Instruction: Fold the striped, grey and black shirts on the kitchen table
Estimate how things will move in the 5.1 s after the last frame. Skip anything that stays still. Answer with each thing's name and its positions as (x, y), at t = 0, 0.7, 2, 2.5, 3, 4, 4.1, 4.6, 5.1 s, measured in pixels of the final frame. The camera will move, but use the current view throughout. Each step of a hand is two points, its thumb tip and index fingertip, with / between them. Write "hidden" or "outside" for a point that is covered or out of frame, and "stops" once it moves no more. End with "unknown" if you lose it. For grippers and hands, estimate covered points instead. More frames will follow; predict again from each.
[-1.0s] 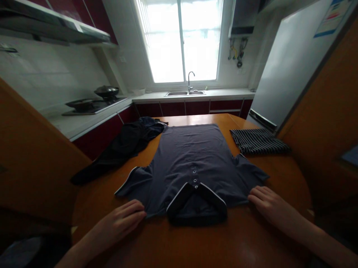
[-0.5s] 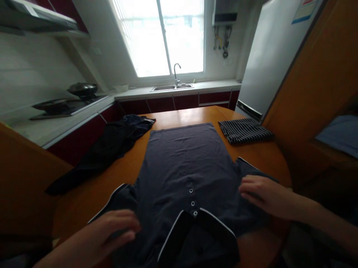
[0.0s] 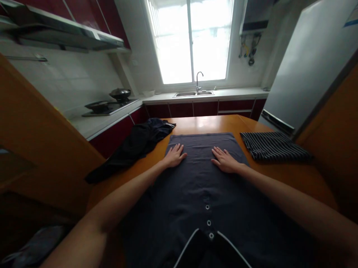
grey polo shirt: (206, 195) (205, 192) (204, 192) (204, 193) (202, 188) (205, 180) (205, 183) (205, 186) (204, 188)
left hand: (185, 154)/(182, 146) (187, 138)/(185, 133) (174, 137)/(170, 137) (174, 137)/(172, 135) (174, 132)/(174, 129) (199, 188)/(201, 172) (202, 205)/(205, 184) (161, 245)/(161, 237) (146, 239)/(149, 246)
right hand: (212, 159)/(213, 150) (219, 135)/(223, 130) (225, 132)/(230, 131) (227, 131)/(230, 130) (228, 128)/(229, 126) (205, 185)/(201, 172) (205, 196)/(200, 181) (179, 266)/(177, 249) (190, 256)/(184, 262)

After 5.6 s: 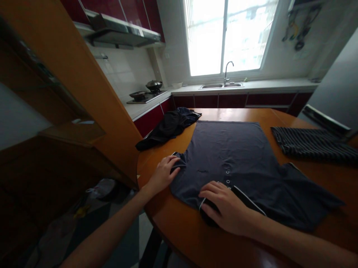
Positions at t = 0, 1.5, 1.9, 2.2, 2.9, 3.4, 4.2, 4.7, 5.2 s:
left hand: (179, 166)/(179, 160) (207, 182)/(216, 170) (242, 220)/(252, 192) (254, 239)/(264, 215) (252, 214)/(255, 214) (230, 179)/(235, 165) stops
right hand: (203, 207)/(198, 201) (229, 171)/(222, 160) (241, 168)/(234, 157) (254, 159)/(248, 150) (247, 164)/(244, 153) (234, 172)/(233, 158) (240, 171)/(235, 158) (269, 208)/(267, 206) (290, 219)/(292, 225)

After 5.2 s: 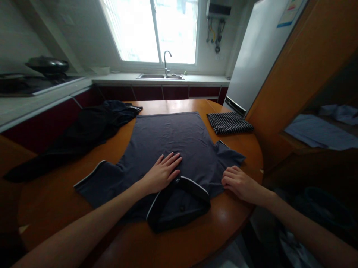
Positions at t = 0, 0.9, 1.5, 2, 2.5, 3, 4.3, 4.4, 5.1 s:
left hand: (180, 171)/(183, 159) (202, 206)/(211, 197) (204, 203)/(204, 206) (206, 208)/(209, 205) (207, 156)/(211, 152) (216, 156)/(214, 144) (214, 152)/(215, 144) (212, 145)/(214, 142) (211, 151)/(214, 149)
right hand: (223, 185)/(225, 188) (217, 192)/(214, 190) (221, 189)/(220, 195) (231, 174)/(228, 173) (232, 161)/(227, 154) (230, 148)/(232, 151) (230, 141)/(234, 145) (227, 141)/(231, 145) (213, 132)/(210, 137)

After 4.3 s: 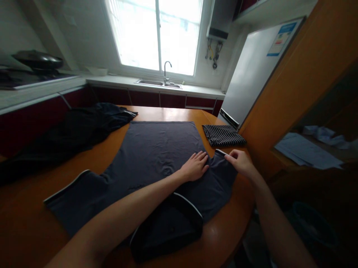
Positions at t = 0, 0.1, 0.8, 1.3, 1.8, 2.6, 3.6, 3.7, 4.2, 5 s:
left hand: (209, 165)/(210, 157) (207, 158)/(209, 155) (206, 164)/(208, 162) (196, 173)/(205, 159) (209, 185)/(214, 175) (223, 194)/(222, 190) unknown
right hand: (225, 155)/(229, 159) (222, 155)/(226, 159) (208, 144)/(206, 149) (204, 151)/(202, 153) (204, 153)/(203, 153) (203, 154)/(204, 153) (213, 144)/(211, 147) (214, 143)/(211, 146) (211, 148)/(210, 150) (209, 155)/(210, 155)

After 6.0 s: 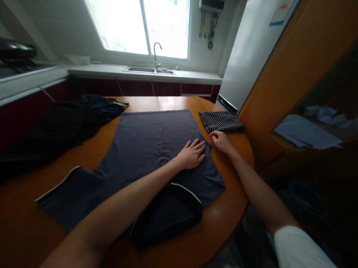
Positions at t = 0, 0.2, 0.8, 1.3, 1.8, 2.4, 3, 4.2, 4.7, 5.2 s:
left hand: (205, 156)/(207, 146) (205, 156)/(210, 148) (210, 157)/(214, 158) (222, 203)/(229, 178) (239, 218)/(246, 196) (232, 197)/(229, 172) (232, 214)/(240, 186) (231, 212)/(239, 191) (232, 214)/(240, 191) (234, 202)/(240, 192)
right hand: (213, 137)/(208, 138) (213, 137)/(205, 135) (206, 145)/(202, 138) (205, 145)/(202, 138) (206, 143)/(202, 139) (204, 141)/(198, 151) (204, 150)/(198, 157) (208, 145)/(203, 159) (220, 128)/(212, 132) (222, 124)/(216, 128)

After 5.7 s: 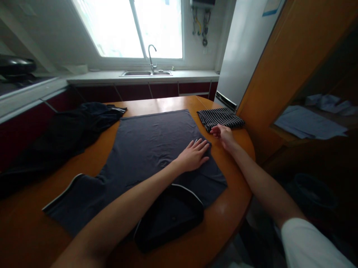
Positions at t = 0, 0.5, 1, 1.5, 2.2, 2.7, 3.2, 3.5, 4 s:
left hand: (209, 158)/(211, 146) (210, 161)/(211, 147) (210, 161)/(209, 146) (196, 138)/(197, 122) (62, 200)/(55, 203) (66, 195)/(59, 202) (111, 163)/(112, 161) (107, 177)/(112, 168) (116, 173)/(118, 164)
right hand: (217, 124)/(213, 129) (215, 126)/(211, 130) (211, 130)/(208, 133) (210, 130)/(207, 133) (183, 133)/(180, 136) (137, 152)/(138, 158) (125, 175)/(126, 171) (131, 179)/(125, 180) (135, 179)/(130, 183)

